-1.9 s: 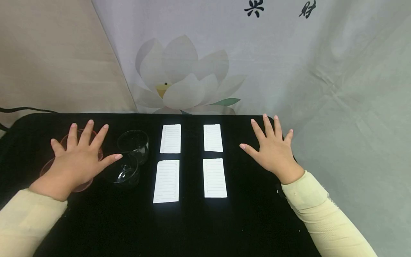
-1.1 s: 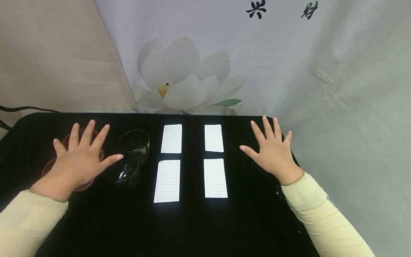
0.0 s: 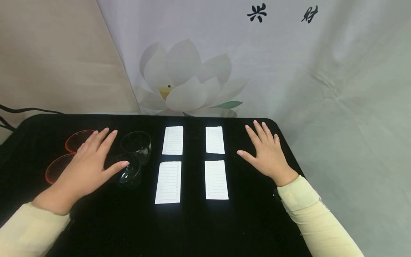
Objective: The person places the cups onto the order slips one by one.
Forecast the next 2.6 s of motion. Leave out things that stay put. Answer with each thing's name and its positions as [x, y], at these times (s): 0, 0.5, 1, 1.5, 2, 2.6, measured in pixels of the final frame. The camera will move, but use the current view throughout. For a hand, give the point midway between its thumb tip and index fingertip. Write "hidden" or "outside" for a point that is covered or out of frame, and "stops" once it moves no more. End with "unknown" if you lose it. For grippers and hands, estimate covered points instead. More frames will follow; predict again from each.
left hand: [118, 146] [120, 152] [119, 158] [120, 166] [119, 169] [121, 171]
right hand: [239, 139] [235, 140] [230, 140] [225, 141] [222, 140] [219, 138]

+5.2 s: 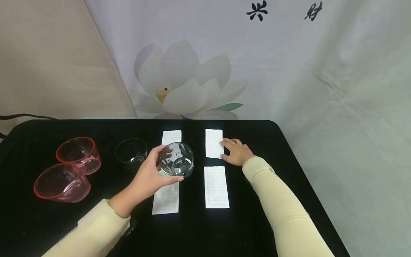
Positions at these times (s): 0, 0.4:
smoky gray glass cup: [175, 161] [187, 148]
left hand: [170, 162] [180, 152]

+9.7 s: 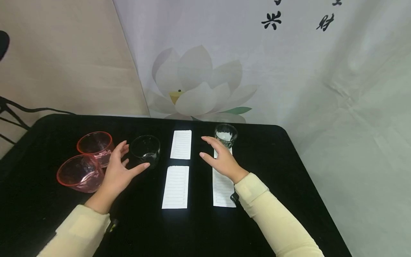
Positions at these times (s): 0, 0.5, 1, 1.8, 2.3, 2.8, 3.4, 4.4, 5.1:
smoky gray glass cup: [145, 151] [145, 151] [145, 151] [146, 150] [145, 150] [146, 151] [146, 150] [145, 147] [149, 138]
left hand: [132, 152] [133, 152] [135, 151] [140, 152] [141, 152] [141, 152] [140, 151] [138, 148] [143, 138]
right hand: [198, 146] [192, 145] [189, 145] [187, 146] [185, 147] stops

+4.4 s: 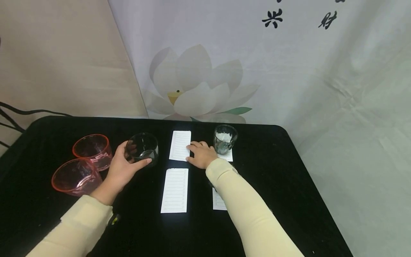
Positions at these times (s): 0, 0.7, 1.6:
smoky gray glass cup: [143, 149] [147, 140] [160, 135]
left hand: [136, 150] [141, 141] [154, 136]

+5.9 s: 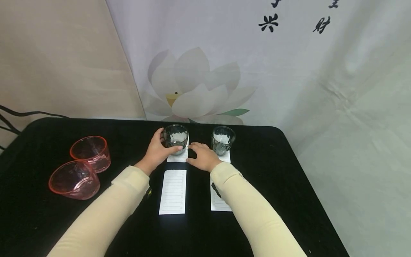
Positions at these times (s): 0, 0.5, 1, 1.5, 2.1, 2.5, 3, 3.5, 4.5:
left hand: [167, 137] [160, 138] [154, 142] [139, 148] [115, 148] [89, 150] [66, 151] [51, 157] [63, 175]
right hand: [184, 152] [185, 152] [187, 155] [192, 158] [202, 164] [209, 170] [217, 177] [222, 180] [227, 182]

